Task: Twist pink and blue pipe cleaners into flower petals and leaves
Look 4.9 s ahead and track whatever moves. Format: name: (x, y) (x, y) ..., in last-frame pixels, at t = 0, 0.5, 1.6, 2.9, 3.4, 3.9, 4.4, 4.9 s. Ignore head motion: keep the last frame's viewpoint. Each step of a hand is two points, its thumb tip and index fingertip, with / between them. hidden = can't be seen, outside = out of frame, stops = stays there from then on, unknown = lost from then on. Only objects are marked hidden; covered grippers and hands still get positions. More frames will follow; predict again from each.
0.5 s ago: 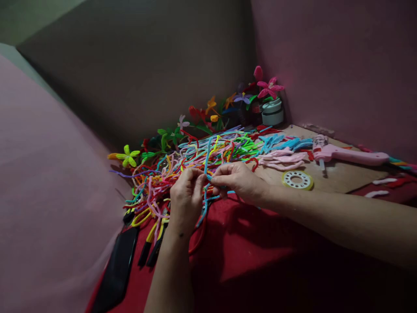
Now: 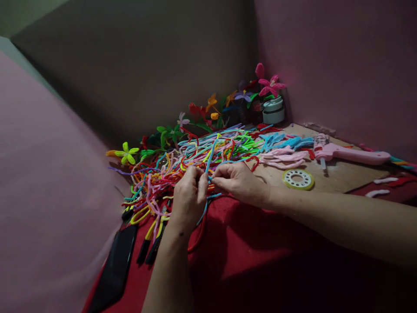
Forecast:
light blue pipe cleaner petal: (209, 178) (207, 183) (210, 185) (208, 182) (200, 185) (207, 192) (215, 175) (222, 164)
left hand: (206, 176)/(206, 181) (205, 176)/(205, 184) (207, 175)/(207, 181) (207, 170)/(204, 178) (194, 168)/(187, 178) (206, 175)/(202, 186) (207, 169)/(205, 165) (225, 179)/(223, 189)
right hand: (213, 181)/(215, 189) (211, 180)/(209, 182) (209, 183)/(211, 190) (209, 186)/(213, 197) (208, 202)/(209, 210) (208, 186)/(216, 193) (209, 174)/(214, 178) (215, 162)/(218, 165)

